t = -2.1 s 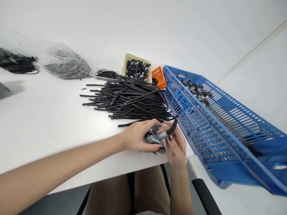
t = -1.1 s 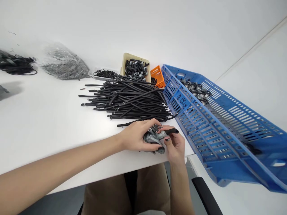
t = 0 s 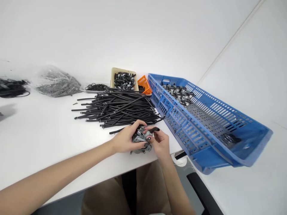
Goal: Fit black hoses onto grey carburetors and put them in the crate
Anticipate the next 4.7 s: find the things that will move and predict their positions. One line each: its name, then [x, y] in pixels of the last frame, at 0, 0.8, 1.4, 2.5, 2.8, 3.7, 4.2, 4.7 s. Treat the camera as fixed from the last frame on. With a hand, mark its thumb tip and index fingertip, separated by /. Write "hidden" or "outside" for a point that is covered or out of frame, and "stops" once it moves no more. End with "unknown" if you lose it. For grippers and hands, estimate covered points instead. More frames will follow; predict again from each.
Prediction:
grey carburetor: [141, 139] [137, 137] [137, 137] [134, 127] [134, 128] [135, 127] [134, 128] [133, 125]
long black hose: [128, 127] [146, 126] [166, 118] [172, 140] [171, 142] [171, 144] [172, 144] [170, 151]
left hand: [145, 143]/[146, 126] [133, 124]/[143, 121] [134, 127]/[141, 121] [132, 119]/[132, 119] [133, 119]/[132, 119] [134, 119]/[131, 118] [133, 119]/[132, 121] [131, 117]/[130, 118]
right hand: [148, 135]/[145, 128] [151, 126]/[149, 125] [169, 109]/[166, 109] [148, 133]/[147, 140] [145, 136]/[145, 141] [146, 136]/[148, 143] [145, 137]/[147, 143] [144, 137]/[146, 143]

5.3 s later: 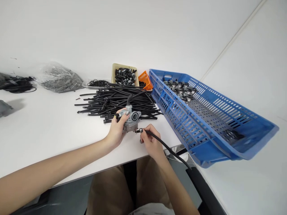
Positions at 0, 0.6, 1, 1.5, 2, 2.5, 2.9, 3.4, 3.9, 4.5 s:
grey carburetor: [131, 119] [131, 120] [131, 120] [130, 119] [130, 119] [134, 127] [136, 129] [136, 129] [137, 131] [137, 131]
long black hose: [165, 145] [161, 145] [159, 155] [162, 147] [159, 153] [152, 126] [152, 126] [150, 124] [153, 124] [147, 124]
left hand: [130, 112]/[128, 111] [130, 113]/[127, 111] [130, 113]/[126, 110] [130, 112]/[125, 109] [130, 112]/[126, 109] [132, 113]/[136, 115] [137, 116]/[141, 120] [136, 116]/[139, 124] [134, 113]/[139, 120] [133, 114]/[139, 122]
right hand: [141, 130]/[143, 136] [139, 133]/[142, 138] [136, 135]/[140, 140] [137, 133]/[140, 137] [136, 133]/[139, 137] [142, 130]/[147, 129] [143, 129]/[149, 129] [144, 128]/[151, 125] [145, 132]/[156, 126] [145, 133]/[149, 129]

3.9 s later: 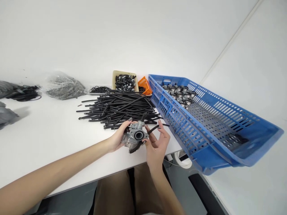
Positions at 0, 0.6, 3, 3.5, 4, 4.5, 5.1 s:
grey carburetor: [136, 136] [136, 137] [134, 142] [133, 144] [137, 134] [123, 119] [127, 122]
long black hose: [152, 130] [146, 129] [134, 129] [129, 129] [136, 140] [136, 130] [134, 133]
right hand: [144, 138]/[156, 131] [145, 138]/[148, 134] [144, 143]/[143, 124] [143, 146]/[143, 125] [147, 130]/[147, 125] [135, 137]/[133, 135] [137, 137]/[135, 136]

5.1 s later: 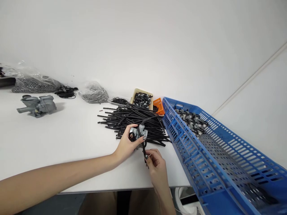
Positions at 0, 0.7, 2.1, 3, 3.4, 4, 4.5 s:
grey carburetor: [139, 136] [142, 141] [143, 144] hidden hidden hidden hidden
long black hose: [144, 149] [149, 150] [154, 150] hidden hidden hidden hidden
grey carburetor: hidden hidden hidden [142, 145] [144, 151] [140, 142] [140, 142]
long black hose: hidden hidden hidden [162, 144] [175, 142] [183, 152] [190, 166]
left hand: [145, 137]/[138, 127] [148, 139]/[141, 131] [144, 138]/[141, 131] [138, 126]/[145, 132] [137, 128]/[149, 138] [140, 132]/[140, 131] [140, 132]/[140, 130]
right hand: [146, 155]/[143, 153] [151, 153]/[149, 154] [148, 151]/[153, 139] [165, 148]/[165, 145] [173, 151]/[176, 149] [153, 153]/[157, 154] [151, 150]/[151, 157]

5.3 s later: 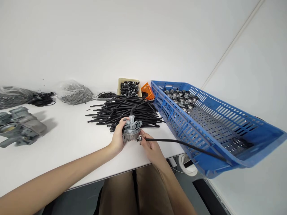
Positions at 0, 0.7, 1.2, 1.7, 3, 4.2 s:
grey carburetor: [132, 130] [130, 129] [133, 128] [136, 134] [137, 142] [135, 129]
long black hose: [182, 142] [162, 171] [172, 135] [157, 127] [134, 125] [144, 133]
left hand: [127, 120]/[129, 120] [125, 121]/[126, 121] [128, 120]/[129, 120] [133, 124]/[135, 124] [136, 123]/[141, 137] [139, 124]/[135, 118]
right hand: [140, 138]/[136, 142] [139, 137]/[133, 135] [141, 134]/[141, 139] [141, 139]/[153, 132] [137, 152]/[150, 124] [145, 136]/[145, 135]

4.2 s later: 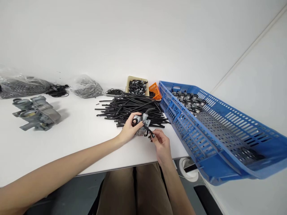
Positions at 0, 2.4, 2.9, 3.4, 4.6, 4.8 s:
grey carburetor: [142, 126] [202, 106] [204, 111] [204, 111] hidden hidden
short black hose with filter: hidden hidden hidden hidden [145, 100] [143, 112]
right hand: [151, 134]/[150, 133] [200, 109]/[201, 102] [227, 98]/[226, 92] unknown

